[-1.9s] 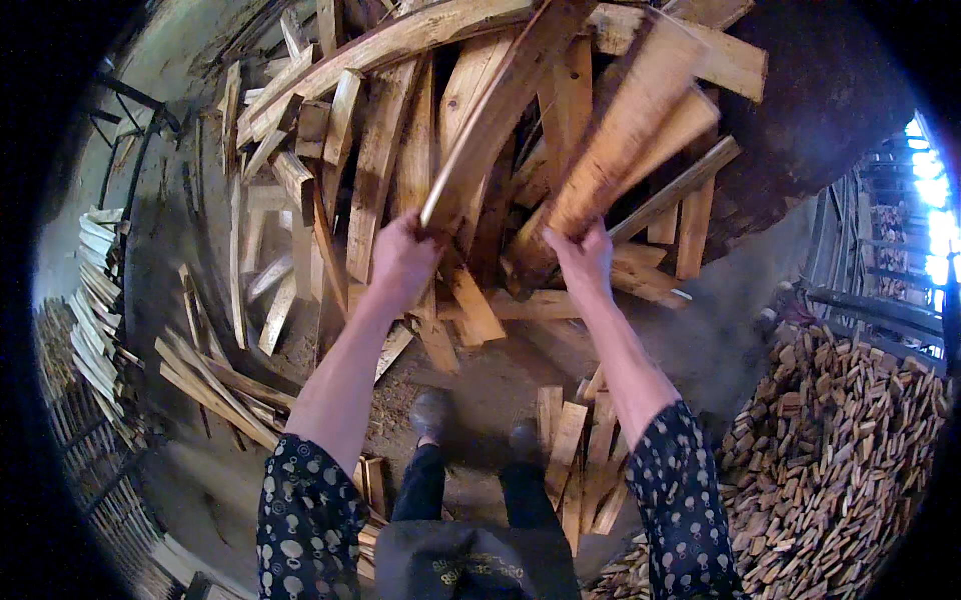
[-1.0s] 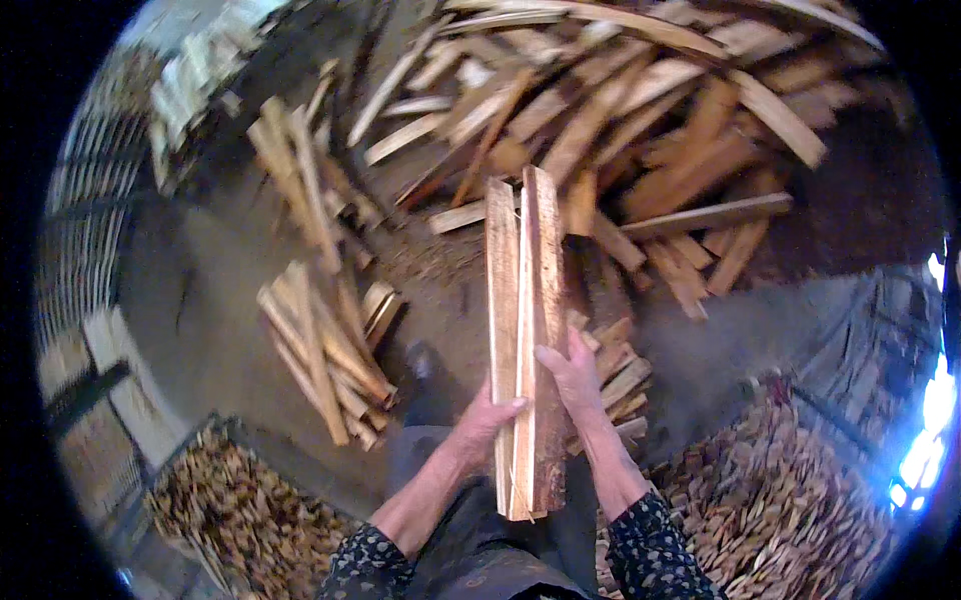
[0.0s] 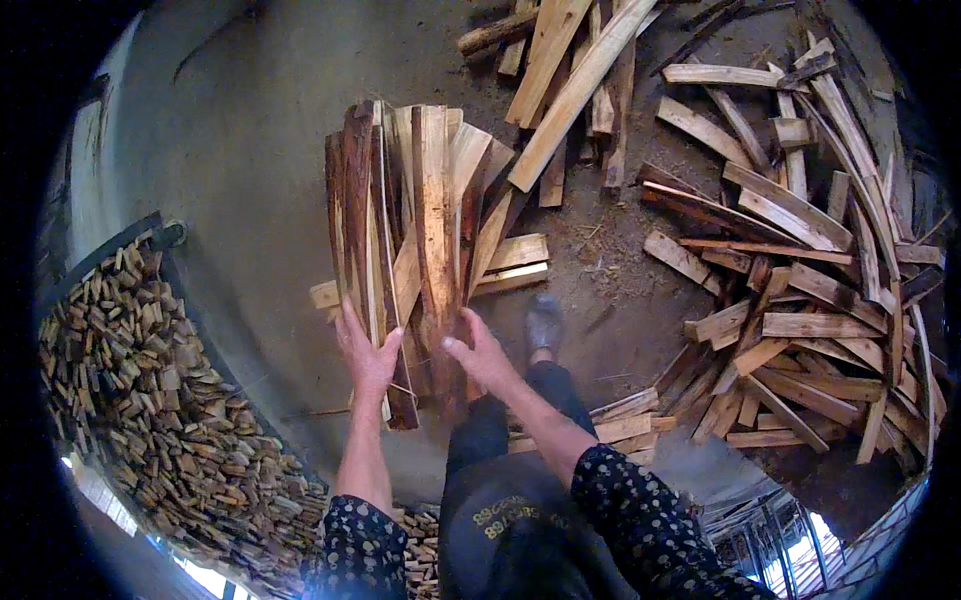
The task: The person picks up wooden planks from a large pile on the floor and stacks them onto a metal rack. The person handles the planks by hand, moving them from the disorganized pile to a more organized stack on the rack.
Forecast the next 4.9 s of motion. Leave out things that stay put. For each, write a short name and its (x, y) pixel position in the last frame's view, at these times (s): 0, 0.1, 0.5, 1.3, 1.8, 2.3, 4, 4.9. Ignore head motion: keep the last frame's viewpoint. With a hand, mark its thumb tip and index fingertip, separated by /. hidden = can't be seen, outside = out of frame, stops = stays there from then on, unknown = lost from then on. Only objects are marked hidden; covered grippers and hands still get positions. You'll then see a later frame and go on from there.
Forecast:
long brown plank: (378, 262) (382, 265) (379, 260) (405, 271) (383, 284) hidden hidden hidden
reddish bark-edged planks: (438, 255) (441, 257) (434, 257) (441, 258) (421, 268) (401, 396) hidden hidden
bundle of bark-covered slabs: (393, 247) (393, 247) (400, 262) (398, 271) (386, 284) (368, 397) hidden hidden
left hand: (398, 335)/(348, 299) (393, 335)/(346, 303) (357, 324)/(348, 300) (370, 352)/(360, 298) (356, 369)/(346, 306) (372, 510)/(357, 417) unknown
right hand: (448, 341)/(465, 311) (462, 331)/(480, 311) (455, 319)/(481, 297) (444, 348)/(457, 323) (425, 365)/(452, 320) (450, 520)/(482, 450) unknown

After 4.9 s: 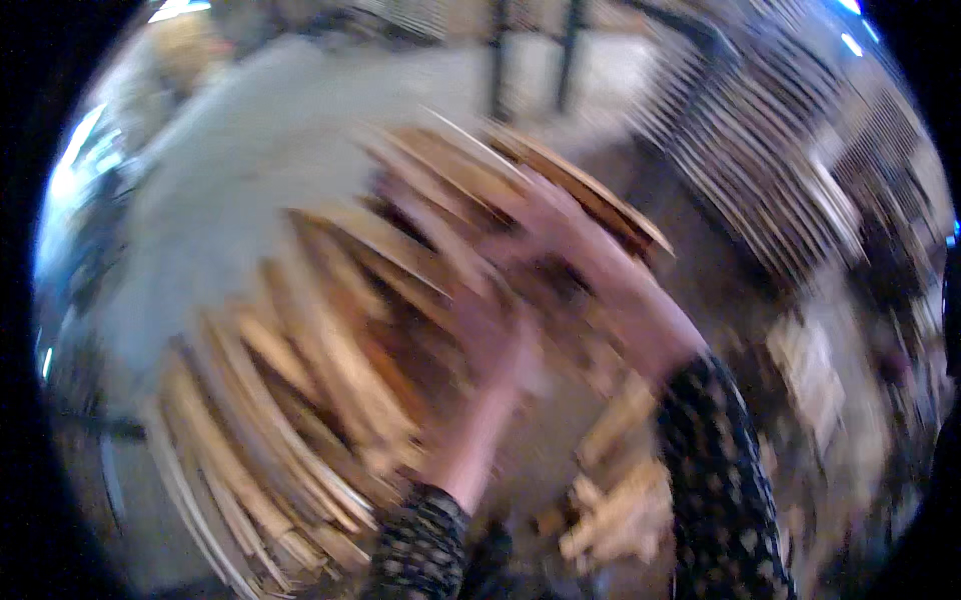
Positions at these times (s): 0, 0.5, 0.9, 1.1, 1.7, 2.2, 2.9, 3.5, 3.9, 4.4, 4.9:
bundle of bark-covered slabs: (480, 232) hidden hidden hidden hidden hidden hidden hidden hidden hidden (387, 243)
bundle of wide pale planks: (619, 513) (619, 513) (619, 513) (619, 513) (619, 513) (619, 513) (619, 513) (619, 513) (623, 496) (625, 494) (717, 457)
pale flat plank: (595, 408) (595, 408) (595, 408) (595, 408) (561, 393) (569, 405) (584, 404) (587, 484) (587, 472) (597, 473) (681, 446)
yellowish plank with bark edge: (613, 406) (613, 406) (613, 406) (613, 406) (578, 393) (592, 404) (590, 405) (600, 494) (594, 488) (605, 489) (700, 460)
tapered plank with dark bark: hidden (607, 534) (607, 534) (607, 534) (621, 530) (614, 516) (616, 515) (616, 515) (625, 524) (636, 508) (739, 473)
left hand: (523, 299)/(476, 271) (593, 493)/(597, 475) (587, 468)/(574, 446) (599, 439)/(580, 415) (549, 417)/(557, 397) (587, 428)/(569, 401) (575, 426)/(571, 415) (566, 529)/(562, 519) (572, 516)/(563, 504) (593, 529)/(584, 518) (687, 535)/(668, 507)
right hand: (508, 259)/(490, 205) (667, 504)/(668, 500) (617, 569)/(617, 566) (625, 542)/(630, 541) (633, 523)/(637, 524) (618, 519)/(622, 517) (586, 439)/(593, 436) (588, 547)/(595, 543) (593, 540)/(582, 537) (591, 534)/(586, 534) (687, 532)/(681, 520)

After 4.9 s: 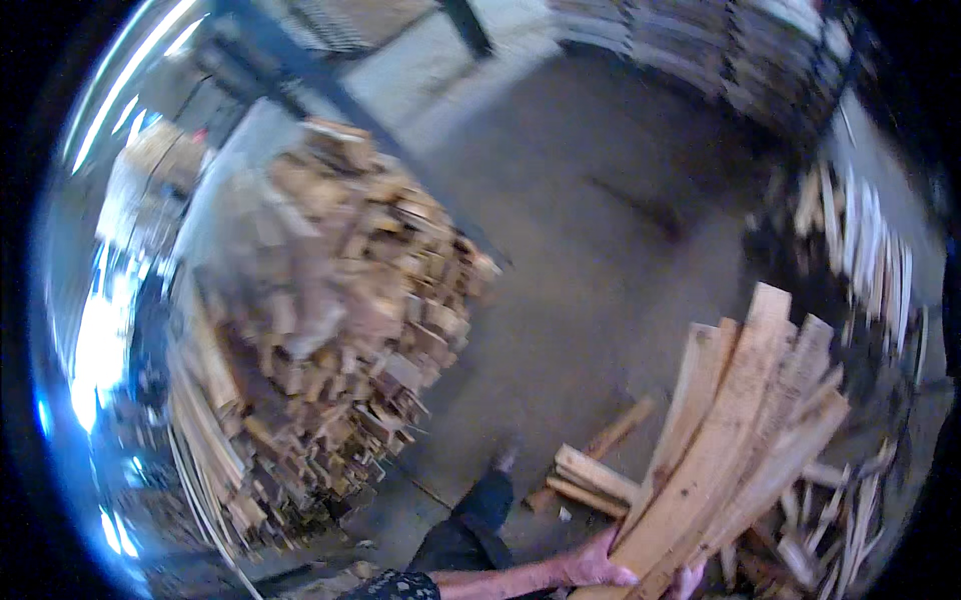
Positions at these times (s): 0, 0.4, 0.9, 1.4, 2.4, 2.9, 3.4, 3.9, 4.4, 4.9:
bundle of wide pale planks: (721, 450) (394, 199) (237, 314) hidden hidden hidden hidden hidden hidden hidden
pale flat plank: (679, 420) (190, 299) hidden hidden hidden hidden hidden hidden hidden hidden
yellowish plank with bark edge: (713, 442) (367, 199) hidden hidden hidden hidden hidden hidden hidden hidden
tapered plank with dark bark: (773, 472) (562, 78) hidden hidden hidden hidden hidden hidden hidden hidden
bundle of narrow pale planks: (743, 442) (743, 442) (743, 442) (743, 442) (743, 442) (743, 442) (743, 442) (776, 418) (758, 401) (758, 403)
left hand: (637, 578)/(646, 516) (380, 501)/(384, 422) (246, 426)/(226, 405) (612, 591)/(640, 575) outside/(749, 598) (776, 535)/(771, 523) (771, 368)/(773, 346) (742, 419)/(745, 404) (754, 400)/(742, 401) (758, 413)/(744, 399)
right hand: (675, 558)/(686, 530) (403, 546)/(468, 442) (304, 430)/(293, 386) (664, 581)/(671, 572) outside (766, 572)/(766, 560) (768, 463)/(784, 466) (768, 452)/(774, 459) (762, 439)/(762, 440) (763, 438)/(762, 436)

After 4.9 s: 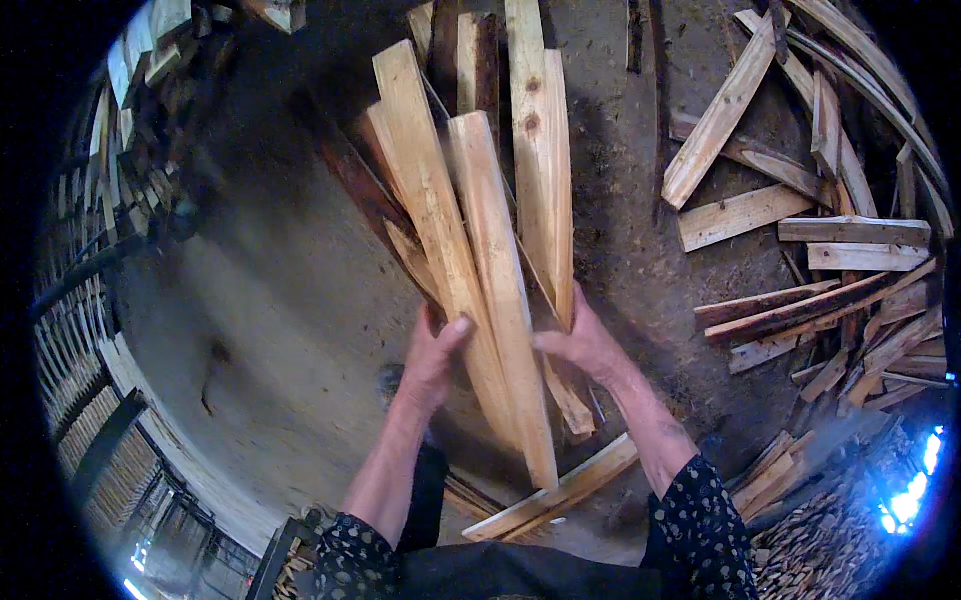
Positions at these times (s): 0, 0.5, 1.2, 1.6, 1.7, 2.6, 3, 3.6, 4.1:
bundle of narrow pale planks: (473, 240) (478, 260) (573, 468) outside (622, 591) (614, 535) (600, 509) hidden hidden
left hand: (464, 322)/(447, 290) (479, 345)/(446, 294) (584, 536)/(553, 458) outside/(637, 582) outside/(641, 573) (628, 573)/(618, 535) (632, 592)/(590, 538) unknown
right hand: (530, 342)/(548, 270) (530, 336)/(532, 275) (667, 543)/(656, 432) outside/(708, 569) outside/(703, 552) (661, 541)/(657, 498) (665, 531)/(657, 485) unknown

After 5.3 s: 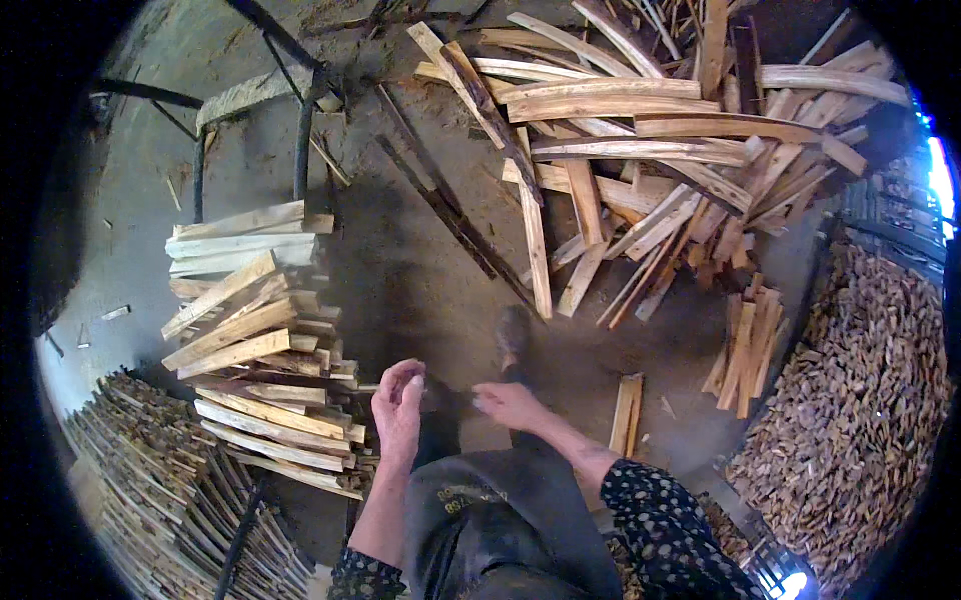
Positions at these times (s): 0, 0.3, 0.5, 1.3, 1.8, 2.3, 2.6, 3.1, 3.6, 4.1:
thin dark bark strip: (435, 207) (435, 207) (435, 207) (420, 192) (423, 184) (498, 178) outside hidden hidden hidden
thin brown wood strip: (420, 150) (420, 150) (420, 150) (400, 159) (482, 123) (491, 196) outside hidden hidden hidden
pair of long pale planks: (638, 150) (638, 150) (638, 150) (638, 150) (638, 150) (638, 150) (638, 150) (638, 150) (632, 158) (606, 196)
left hand: (418, 380)/(419, 365) (445, 306)/(443, 302) (428, 267)/(425, 265) (439, 241)/(435, 243) (437, 229)/(438, 233) (516, 246)/(492, 242) outside (509, 303)/(505, 301) (600, 248)/(598, 259) (614, 190)/(631, 209)
right hand: (478, 402)/(476, 394) (522, 338)/(527, 324) (497, 303)/(506, 283) (448, 187)/(451, 177) (522, 180)/(529, 162) (495, 319)/(505, 295) (579, 30)/(590, 32) (646, 266)/(647, 259) (699, 172)/(714, 173) (649, 253)/(649, 241)

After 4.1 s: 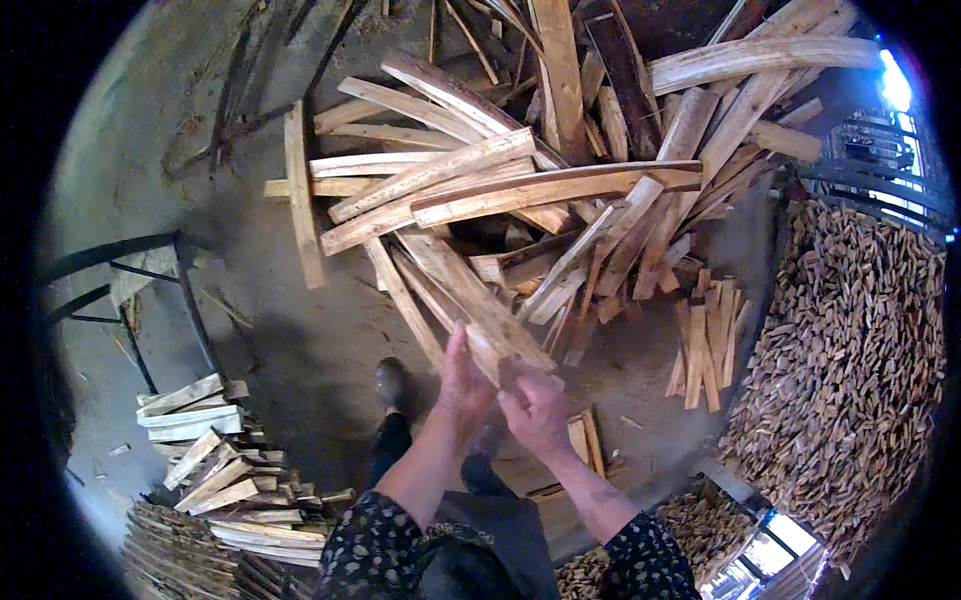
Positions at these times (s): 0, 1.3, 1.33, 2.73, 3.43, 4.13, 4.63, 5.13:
pair of long pale planks: (468, 303) (484, 369) (478, 369) (435, 432) (463, 413) (441, 402) (453, 391) (459, 371)
broad tan plank: (556, 186) (556, 186) (556, 186) (556, 186) (646, 210) (623, 197) (579, 217) (583, 266)
left hand: (456, 325)/(493, 320) (530, 434)/(510, 418) (524, 435)/(505, 419) (477, 445)/(476, 440) (520, 445)/(506, 429) (503, 446)/(488, 428) (524, 442)/(507, 423) (517, 425)/(504, 406)
right hand: (505, 393)/(506, 374) (522, 387)/(510, 377) (516, 386)/(505, 376) (673, 351)/(685, 325) (626, 277)/(627, 254) (589, 255)/(592, 246) (547, 276)/(552, 253) (547, 300)/(546, 286)

